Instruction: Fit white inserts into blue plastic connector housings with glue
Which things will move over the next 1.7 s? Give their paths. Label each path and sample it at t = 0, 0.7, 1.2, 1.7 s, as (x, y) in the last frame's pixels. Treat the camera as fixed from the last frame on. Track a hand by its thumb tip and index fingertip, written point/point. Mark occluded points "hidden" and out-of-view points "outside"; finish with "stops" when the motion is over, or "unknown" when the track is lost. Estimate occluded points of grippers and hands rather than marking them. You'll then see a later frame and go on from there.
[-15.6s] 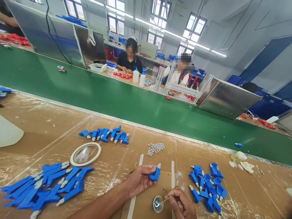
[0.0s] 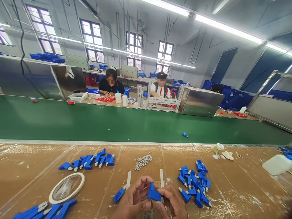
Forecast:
blue connector housing with white tip: (154, 194) (133, 184) (136, 187) (150, 189)
left hand: (148, 205)/(152, 186) (134, 181)/(136, 178) (135, 181)/(135, 182) (145, 179)/(147, 180)
right hand: (158, 204)/(154, 193) (142, 218)/(138, 209) (153, 201)/(148, 207) (151, 203)/(149, 214)

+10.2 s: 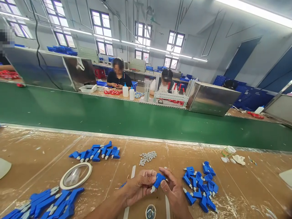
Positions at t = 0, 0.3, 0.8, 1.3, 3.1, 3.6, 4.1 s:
blue connector housing with white tip: (158, 181) (149, 176) (149, 176) (149, 180) (152, 185) (150, 182) (145, 174)
left hand: (158, 177)/(157, 180) (148, 174)/(151, 171) (148, 175)/(151, 172) (149, 178)/(153, 174) (152, 181)/(156, 183) (149, 178)/(154, 180) (144, 172)/(148, 171)
right hand: (162, 181)/(156, 172) (154, 203)/(152, 201) (152, 206)/(149, 212) (153, 202)/(153, 212) unknown

